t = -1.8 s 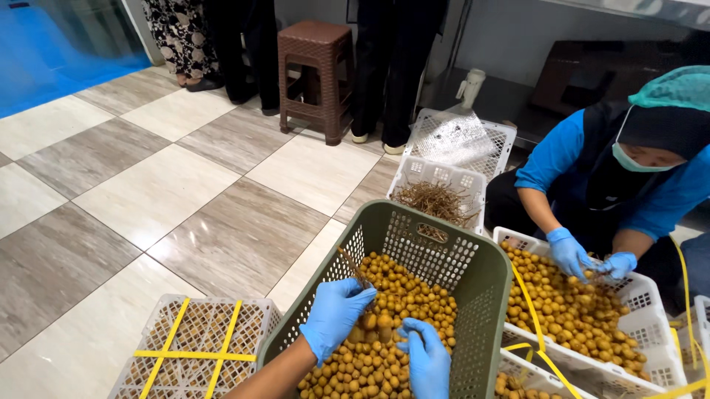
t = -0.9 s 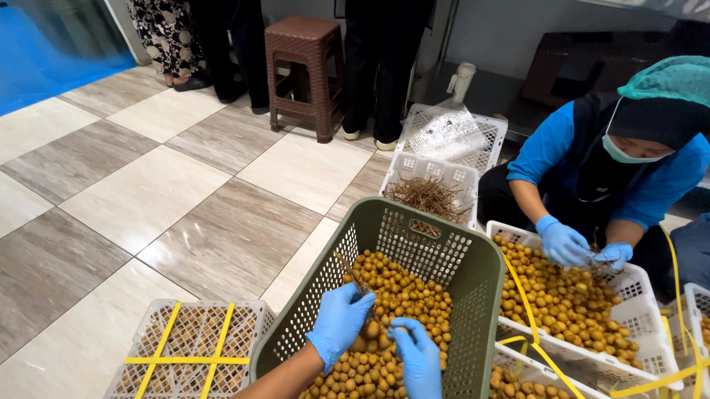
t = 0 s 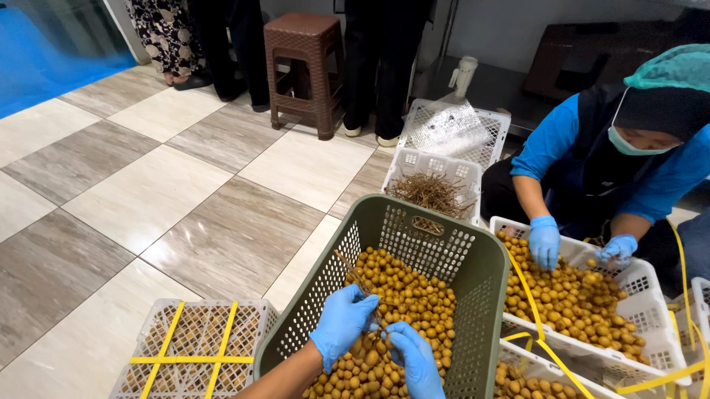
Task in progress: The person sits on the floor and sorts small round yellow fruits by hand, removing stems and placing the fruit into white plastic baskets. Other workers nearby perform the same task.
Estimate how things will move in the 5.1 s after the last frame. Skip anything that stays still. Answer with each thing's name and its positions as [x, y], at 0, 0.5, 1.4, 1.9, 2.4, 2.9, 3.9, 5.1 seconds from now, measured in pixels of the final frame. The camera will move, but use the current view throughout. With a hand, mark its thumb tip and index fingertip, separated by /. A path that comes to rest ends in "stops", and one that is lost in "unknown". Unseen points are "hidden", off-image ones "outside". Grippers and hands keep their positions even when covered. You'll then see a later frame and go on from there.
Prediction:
long longan branch with fruit: [366, 305] [375, 309] [367, 290] [382, 302] [389, 306] [382, 308] [385, 302] [371, 303]
left hand: [376, 295]/[373, 305] [384, 301]/[374, 310] [369, 281]/[373, 286] [385, 299]/[392, 306] [390, 305]/[397, 314] [386, 298]/[393, 306] [393, 319]/[389, 289] [384, 314]/[385, 298]
right hand: [395, 334]/[387, 335] [393, 336]/[385, 343] [407, 332]/[399, 315] [393, 348]/[380, 327] [386, 349]/[384, 322] [387, 337]/[389, 317] [392, 332]/[388, 318] [377, 333]/[389, 330]

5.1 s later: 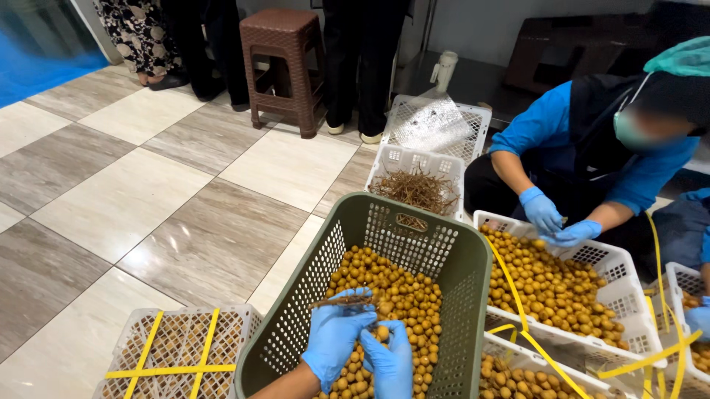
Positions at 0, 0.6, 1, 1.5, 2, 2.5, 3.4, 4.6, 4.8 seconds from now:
long longan branch with fruit: [357, 303] [352, 298] [349, 299] [354, 300] [360, 306] [338, 281] [346, 294] [340, 283] [346, 286]
left hand: [370, 314]/[371, 297] [371, 315]/[370, 304] [367, 307]/[365, 294] [384, 321]/[377, 309] [375, 322]/[370, 306] [350, 290]/[358, 289] [370, 307]/[374, 311] [363, 293]/[375, 296] [368, 297]/[382, 299]
right hand: [364, 333]/[377, 329] [359, 339]/[376, 332] [393, 328]/[384, 318] [392, 325]/[386, 316] [381, 327]/[393, 320] [386, 329]/[392, 305] [391, 323]/[392, 312] [394, 334]/[380, 312] [390, 332]/[380, 312]

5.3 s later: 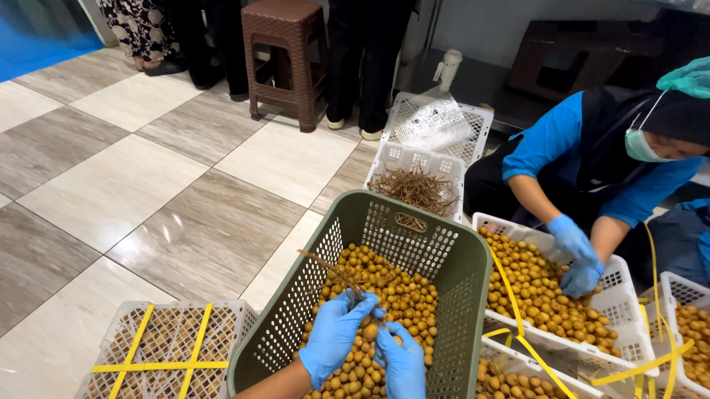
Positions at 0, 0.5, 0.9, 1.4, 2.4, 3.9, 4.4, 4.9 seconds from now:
long longan branch with fruit: [349, 285] [351, 288] [356, 284] [363, 298] [385, 280] hidden hidden hidden
left hand: [369, 299]/[375, 301] [372, 304]/[379, 300] [374, 298]/[376, 298] [374, 314]/[376, 324] [377, 319]/[371, 310] unknown
right hand: [382, 329]/[378, 324] [386, 330]/[376, 322] [389, 329]/[381, 331] [369, 344]/[365, 333] [386, 288]/[381, 291] outside outside outside

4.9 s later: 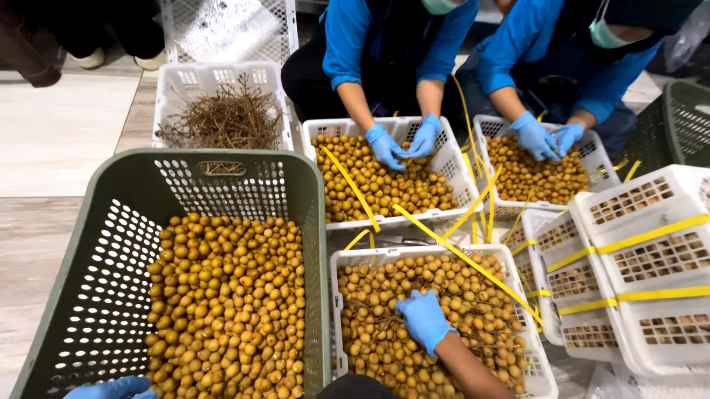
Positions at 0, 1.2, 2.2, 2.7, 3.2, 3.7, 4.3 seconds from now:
small longan twig with fruit: hidden [106, 383] [153, 361] [121, 357] [140, 344] [100, 346] [124, 334]
left hand: outside/[155, 385] [121, 371]/[136, 362] [138, 353]/[152, 351] [91, 346]/[114, 338] [93, 342]/[110, 333] [46, 344]/[74, 324] [73, 339]/[90, 324]
right hand: [407, 320]/[404, 317] outside/[125, 374] [187, 339]/[180, 333] [161, 361]/[144, 352] [207, 304]/[208, 302] [138, 362]/[145, 355] [186, 320]/[185, 319]

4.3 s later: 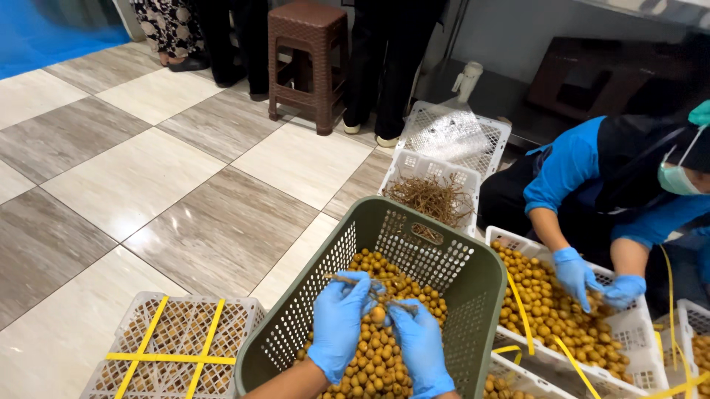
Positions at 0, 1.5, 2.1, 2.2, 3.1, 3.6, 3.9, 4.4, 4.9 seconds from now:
small longan twig with fruit: [368, 293] [353, 255] [380, 278] [408, 234] hidden hidden hidden hidden hidden
left hand: [362, 278]/[368, 276] [357, 267]/[358, 255] [373, 288]/[375, 281] [370, 282]/[374, 275] [316, 291]/[317, 284] [332, 310]/[330, 298] [332, 319]/[331, 302] [332, 321]/[332, 302] [343, 317]/[340, 298]
right hand: [394, 306]/[389, 306] [408, 306]/[408, 317] [392, 295]/[391, 279] [424, 246]/[420, 233] outside outside/[487, 389] [477, 395]/[473, 370] [475, 395]/[472, 374] [480, 392]/[472, 373]

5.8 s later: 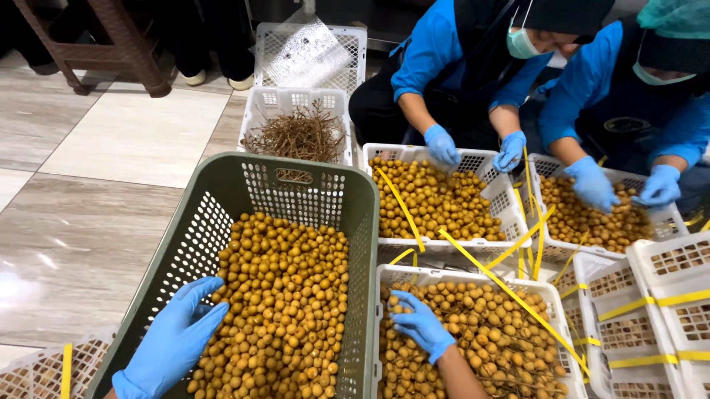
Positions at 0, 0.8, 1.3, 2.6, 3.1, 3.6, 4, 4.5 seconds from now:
round yellow longan fruit: hidden hidden hidden [306, 334] [233, 322] [224, 318] [244, 304] [248, 302]
left hand: [227, 306]/[220, 283] [218, 317]/[210, 292] [223, 314]/[218, 287] [295, 341]/[308, 326] [205, 326]/[221, 310] [209, 311]/[216, 313] [221, 303]/[221, 308] [220, 300]/[234, 302]
right hand: [396, 317]/[393, 295] [403, 284]/[395, 276] [405, 377]/[402, 357] [292, 322]/[289, 298] [241, 331]/[237, 305] [226, 329]/[231, 307] [255, 320]/[268, 303] [243, 312]/[243, 292]

